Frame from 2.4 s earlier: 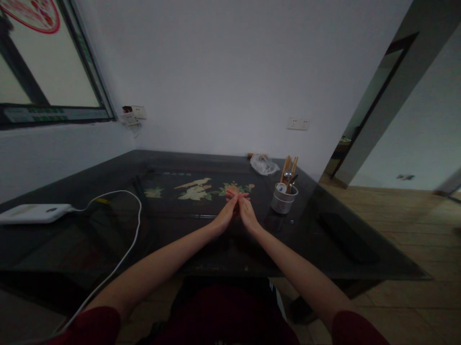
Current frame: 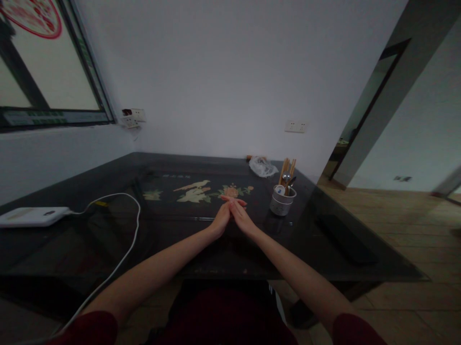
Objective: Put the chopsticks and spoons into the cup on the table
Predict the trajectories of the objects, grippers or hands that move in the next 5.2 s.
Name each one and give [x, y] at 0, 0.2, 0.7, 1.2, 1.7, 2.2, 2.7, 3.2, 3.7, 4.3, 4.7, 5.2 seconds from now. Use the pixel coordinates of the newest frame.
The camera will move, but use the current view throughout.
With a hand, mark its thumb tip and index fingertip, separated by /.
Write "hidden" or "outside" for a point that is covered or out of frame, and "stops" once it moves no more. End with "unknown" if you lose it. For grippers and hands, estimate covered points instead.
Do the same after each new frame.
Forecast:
grey utensil cup: [282, 202] [282, 202] [282, 202] [282, 202] [283, 201] [262, 202] [242, 203] [237, 203] [237, 203] [237, 205] stops
white ceramic soup spoon: [279, 191] [279, 191] [279, 191] [279, 191] [279, 191] [279, 191] [279, 191] [279, 191] [279, 191] [279, 191] [279, 191] [234, 195]
left hand: [235, 200]/[244, 204] [234, 199]/[242, 195] [230, 198]/[233, 196] [231, 200]/[234, 199] [230, 200]/[233, 200] [231, 200]/[233, 200] [241, 209]/[235, 195] [241, 212]/[234, 194] [240, 211]/[234, 194] [240, 212]/[234, 191] [228, 191]/[227, 185] [231, 192]/[233, 189]
right hand: [230, 202]/[221, 196] [230, 202]/[222, 193] [269, 182]/[263, 178] [313, 188]/[300, 187] [300, 193]/[294, 194] [275, 189]/[271, 191] [254, 192]/[251, 192] [250, 194]/[245, 193] [250, 191]/[243, 194] [249, 193]/[241, 193] [247, 194]/[241, 192] [238, 216]/[236, 195]

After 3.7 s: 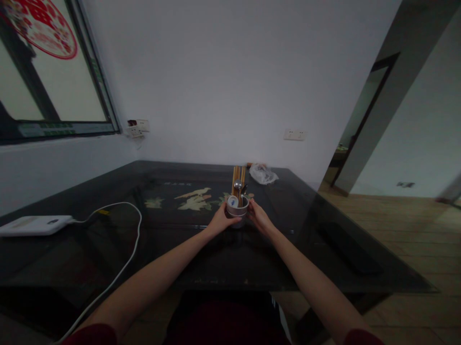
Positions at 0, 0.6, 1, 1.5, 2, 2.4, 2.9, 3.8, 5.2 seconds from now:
white ceramic soup spoon: [233, 202] [233, 202] [233, 202] [237, 202] [236, 202] [237, 202] [237, 197] [184, 201] [192, 209]
left hand: [241, 219]/[235, 202] [241, 219]/[235, 198] [228, 198]/[228, 193] [232, 200]/[234, 197] [234, 198]/[231, 199] [233, 199]/[231, 202] [232, 191]/[232, 193] [186, 196]/[186, 197] [192, 204]/[192, 203]
right hand: [250, 199]/[243, 201] [249, 200]/[242, 200] [248, 201]/[241, 199] [239, 224]/[236, 203] stops

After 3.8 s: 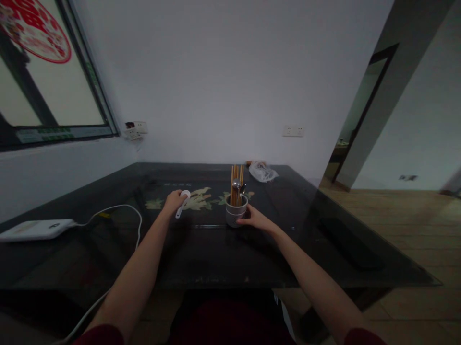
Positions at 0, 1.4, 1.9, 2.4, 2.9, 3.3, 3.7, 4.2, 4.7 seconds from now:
white ceramic soup spoon: [183, 201] [191, 209] stops
small bunch of wooden chopsticks: hidden hidden hidden hidden hidden hidden hidden [229, 180] [201, 170]
left hand: [186, 196]/[186, 197] [191, 204]/[192, 203] [192, 203]/[192, 203] [190, 201]/[190, 201] [199, 193]/[202, 192] [228, 190]/[229, 183] [235, 190]/[236, 189] [231, 181]/[230, 183] [202, 164]/[203, 163]

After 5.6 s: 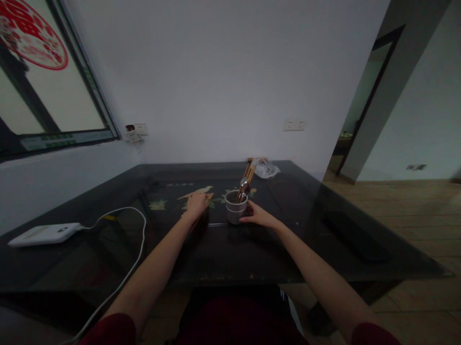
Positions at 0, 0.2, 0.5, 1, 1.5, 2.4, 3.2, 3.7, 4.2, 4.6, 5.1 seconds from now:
grey utensil cup: [236, 209] [236, 209] [237, 209] [236, 209] [236, 209] [236, 207] [245, 209] [248, 209] [247, 208] [244, 208] [241, 211]
small bunch of wooden chopsticks: [201, 211] [201, 211] [199, 213] [201, 205] [202, 203] [189, 211] stops
bunch of chopsticks and metal spoons: [245, 183] [245, 183] [245, 183] [245, 183] [245, 183] [245, 183] [256, 187] [259, 188] [260, 187] [258, 181] [253, 158]
left hand: [210, 202]/[208, 199] [208, 203]/[207, 197] [207, 206]/[206, 200] [206, 205]/[203, 201] [204, 204]/[200, 199] [240, 217]/[239, 197] [248, 224]/[245, 197] [250, 225]/[246, 196] [250, 224]/[246, 197] [249, 223]/[245, 198] [235, 201]/[231, 179]
right hand: [241, 222]/[239, 202] [240, 221]/[239, 203] [241, 222]/[239, 203] [240, 221]/[238, 203] [240, 221]/[239, 203] [246, 203]/[246, 192] [248, 201]/[245, 193] [249, 197]/[246, 192] [251, 193]/[246, 194] [254, 187]/[248, 191] [251, 163]/[241, 169]

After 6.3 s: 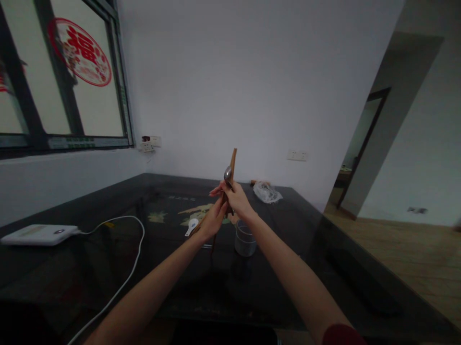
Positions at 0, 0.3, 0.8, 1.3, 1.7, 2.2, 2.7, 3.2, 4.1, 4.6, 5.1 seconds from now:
bunch of chopsticks and metal spoons: [229, 178] [224, 180] [211, 197] [214, 206] [215, 206] [186, 183] [180, 215] [188, 216] stops
left hand: [228, 202]/[231, 195] [225, 202]/[225, 193] [215, 222]/[219, 219] [222, 234]/[223, 229] [219, 228]/[219, 236] [187, 198]/[187, 201] [177, 223]/[175, 223] [182, 226]/[182, 223] [186, 226]/[183, 219] [184, 222]/[179, 221] [192, 223]/[187, 225]
right hand: [220, 180]/[219, 188] [215, 181]/[215, 188] [203, 200]/[204, 206] [208, 213]/[209, 216] [208, 215]/[211, 210] [222, 238]/[218, 233] [217, 256]/[211, 254] [215, 258]/[210, 258] [214, 261]/[210, 263] stops

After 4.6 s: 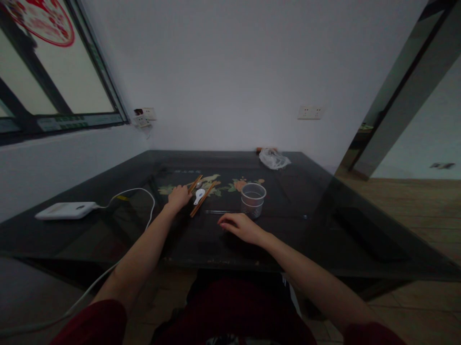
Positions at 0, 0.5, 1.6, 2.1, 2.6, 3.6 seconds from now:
left hand: [191, 193]/[187, 192] [198, 193]/[194, 195] [191, 191]/[189, 189] [191, 191]/[189, 191] [200, 193]/[193, 194] [200, 192]/[196, 194]

